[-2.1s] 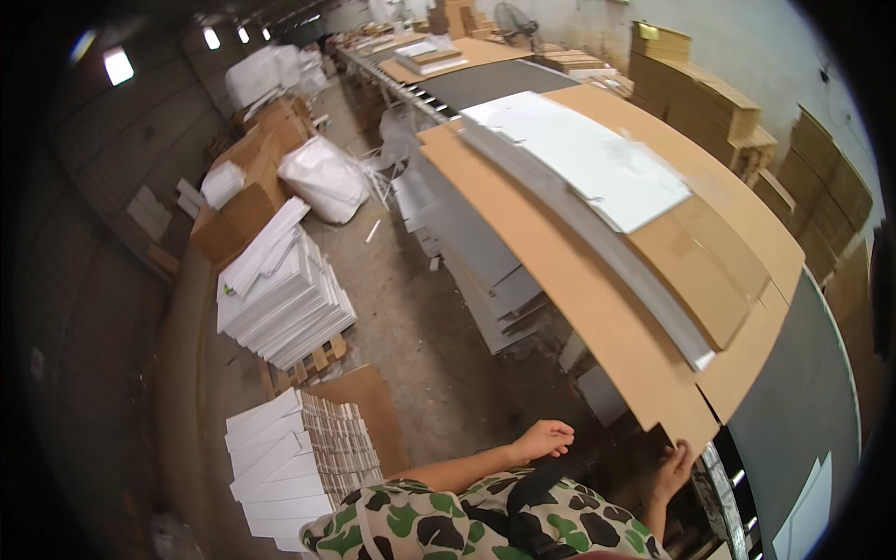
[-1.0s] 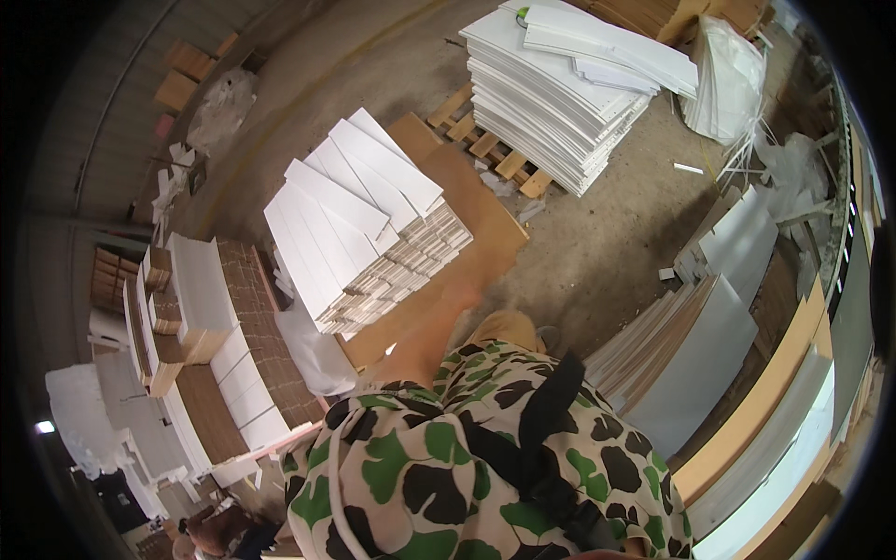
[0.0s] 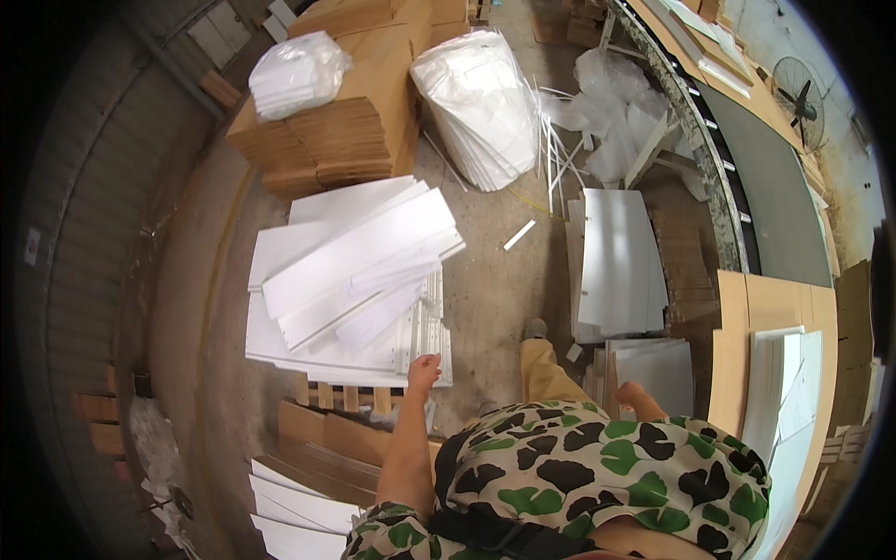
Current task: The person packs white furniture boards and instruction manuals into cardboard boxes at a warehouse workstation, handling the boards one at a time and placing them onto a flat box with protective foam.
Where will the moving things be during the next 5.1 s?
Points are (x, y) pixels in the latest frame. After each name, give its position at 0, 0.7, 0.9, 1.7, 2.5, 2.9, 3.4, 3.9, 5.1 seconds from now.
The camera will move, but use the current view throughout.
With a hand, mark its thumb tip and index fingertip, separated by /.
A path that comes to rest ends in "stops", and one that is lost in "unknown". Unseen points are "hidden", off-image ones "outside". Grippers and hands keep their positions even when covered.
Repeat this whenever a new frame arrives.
flat taped cardboard box: hidden hidden hidden hidden hidden hidden (328, 0) outside (289, 10)
left hand: (437, 357)/(437, 360) (404, 287)/(415, 305) (403, 273)/(417, 292) (420, 279)/(434, 282) (454, 290)/(472, 298) (472, 252)/(478, 255) (398, 198)/(403, 200) (413, 202)/(417, 206) (331, 63)/(316, 80)
right hand: (616, 397)/(621, 401) (591, 248)/(595, 249) (580, 240)/(582, 244) (472, 143)/(475, 144) (383, 44)/(385, 48) outside (358, 1)/(366, 3) (341, 5)/(342, 10) outside

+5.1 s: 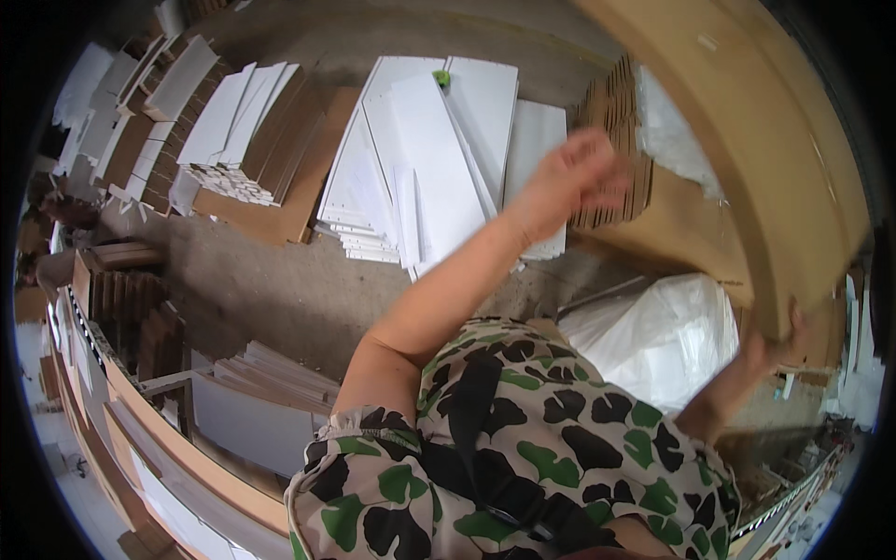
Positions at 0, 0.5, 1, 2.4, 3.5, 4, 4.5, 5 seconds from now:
flat taped cardboard box: (756, 126) (363, 169) (306, 213) (203, 388) (92, 391) (71, 380) (62, 357) (66, 359)
bunch of long white boards with manuals: (437, 168) (437, 168) (440, 185) (394, 168) (150, 221) (101, 249) (81, 291) (77, 314)
left hand: (592, 149)/(597, 135) (306, 232)/(306, 218) (230, 312)/(231, 302) (233, 469)/(233, 470) (134, 477)/(132, 475) (101, 428)/(101, 426) (77, 383)/(78, 385) (73, 369)/(77, 378)
right hand: (783, 312)/(794, 295) (511, 202)/(488, 189) (485, 229)/(504, 237) (467, 168)/(478, 180) (168, 195)/(185, 196) (109, 222)/(121, 221) (85, 267)/(93, 264) (79, 298)/(87, 294)

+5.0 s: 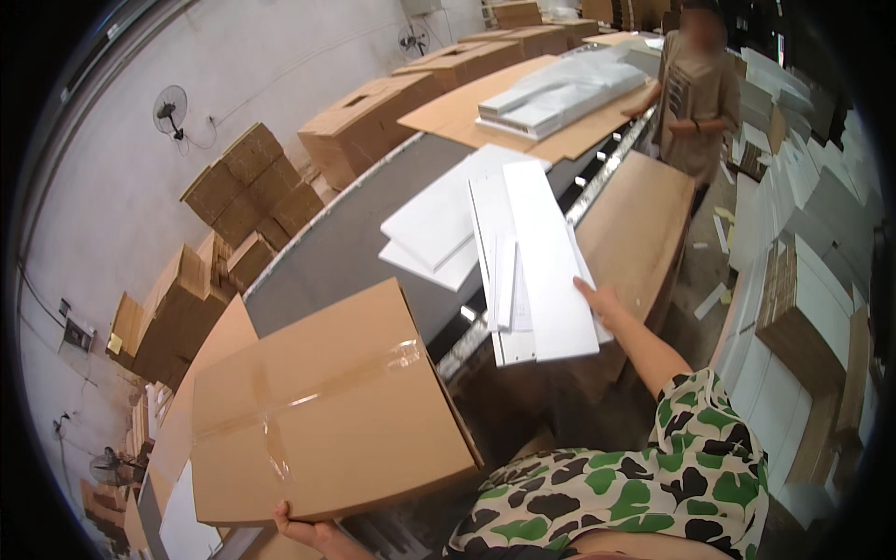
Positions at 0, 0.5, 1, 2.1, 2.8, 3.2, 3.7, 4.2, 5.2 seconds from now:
flat taped cardboard box: (325, 410) (368, 322) (410, 276) (631, 202) (638, 254) (641, 282) (643, 278) (642, 287) (647, 276)
bunch of long white boards with manuals: (535, 263) (515, 221) (521, 203) (498, 224) stops
left hand: (281, 504)/(277, 488) (305, 402)/(305, 393) (339, 352)/(337, 335) (644, 250)/(650, 240) (588, 282)/(576, 272) (513, 255)/(484, 242) (508, 261)/(470, 244) (504, 262)/(471, 245) unknown
right hand: (571, 281)/(581, 296) (543, 241)/(554, 258) (553, 229)/(563, 249) (757, 268)/(747, 258) (702, 306)/(695, 298) (690, 312)/(684, 308) (683, 311)/(676, 309) (667, 331)/(669, 331) (673, 315)/(669, 318)

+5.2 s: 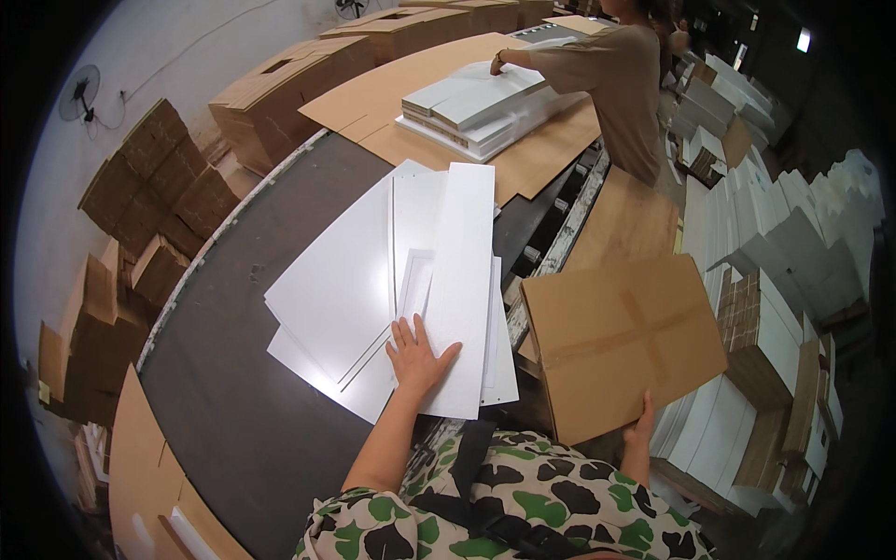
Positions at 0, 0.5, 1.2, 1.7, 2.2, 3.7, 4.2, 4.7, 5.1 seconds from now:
flat taped cardboard box: (623, 340) (630, 334) (660, 291) (576, 42) (503, 54) (492, 172) (502, 166) (586, 79) (646, 83)
right hand: (649, 391)/(642, 386) (650, 389)/(644, 383) (690, 352)/(684, 344) (671, 226)/(664, 221) (662, 209)/(655, 207) (674, 240)/(664, 234) (672, 239)/(663, 234) (669, 209)/(661, 206) (671, 189)/(667, 188)

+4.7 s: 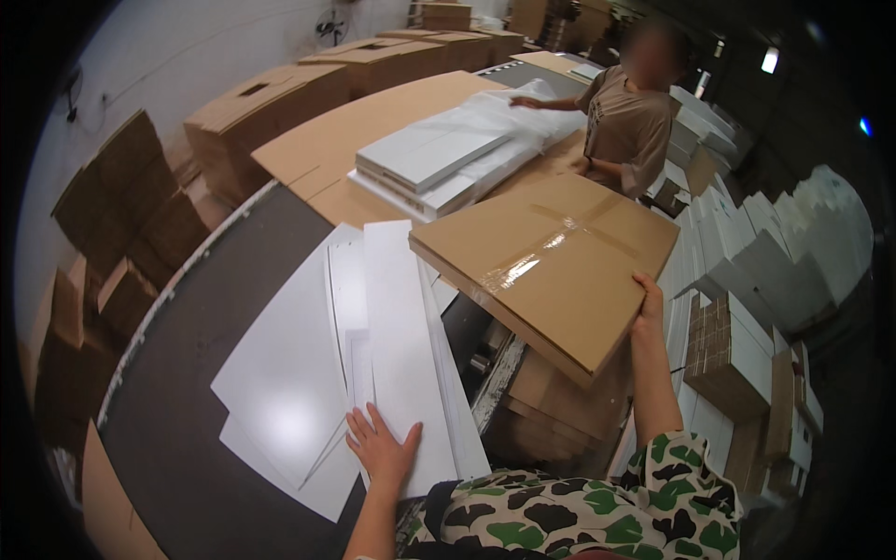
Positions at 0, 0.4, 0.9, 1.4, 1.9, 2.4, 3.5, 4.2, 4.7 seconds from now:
flat taped cardboard box: (557, 260) (566, 236) (565, 217) (545, 117) stops
right hand: (637, 272)/(630, 269) (640, 251)/(636, 248) (646, 236)/(636, 237) (580, 380)/(575, 381) (578, 381)/(574, 384) (579, 381)/(574, 383) (586, 372)/(582, 377) (588, 369)/(585, 373) (586, 364)/(582, 367)

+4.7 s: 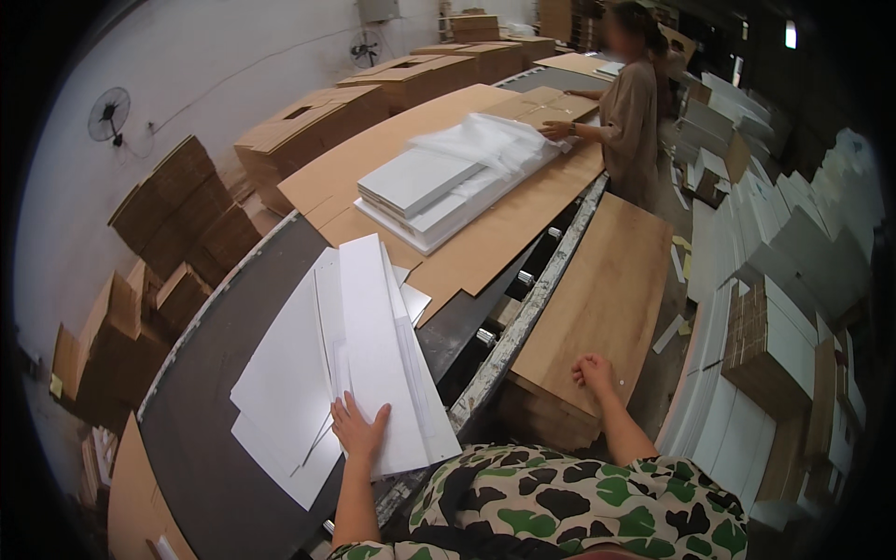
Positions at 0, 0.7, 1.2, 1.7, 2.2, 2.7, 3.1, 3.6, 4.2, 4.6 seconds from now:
bunch of long white boards with manuals: (377, 353) (377, 353) (377, 353) (377, 353) (377, 353) (377, 353) (343, 399) (324, 404) (314, 254) (366, 183)
left hand: (387, 410)/(345, 394) (347, 523)/(329, 524) (352, 500)/(350, 501) (293, 447)/(288, 444) (334, 435)/(306, 414) (348, 428)/(319, 410) (351, 433)/(318, 417) (329, 439)/(318, 427) (287, 291)/(284, 289) (304, 211)/(311, 226)
right hand: (580, 359)/(577, 362) (570, 360)/(568, 359) (513, 450)/(510, 450) (548, 505)/(551, 504) (509, 524)/(514, 522) (460, 440)/(463, 439) (412, 403)/(428, 399) (381, 408)/(397, 409) (347, 283)/(365, 280) (383, 196)/(398, 203)

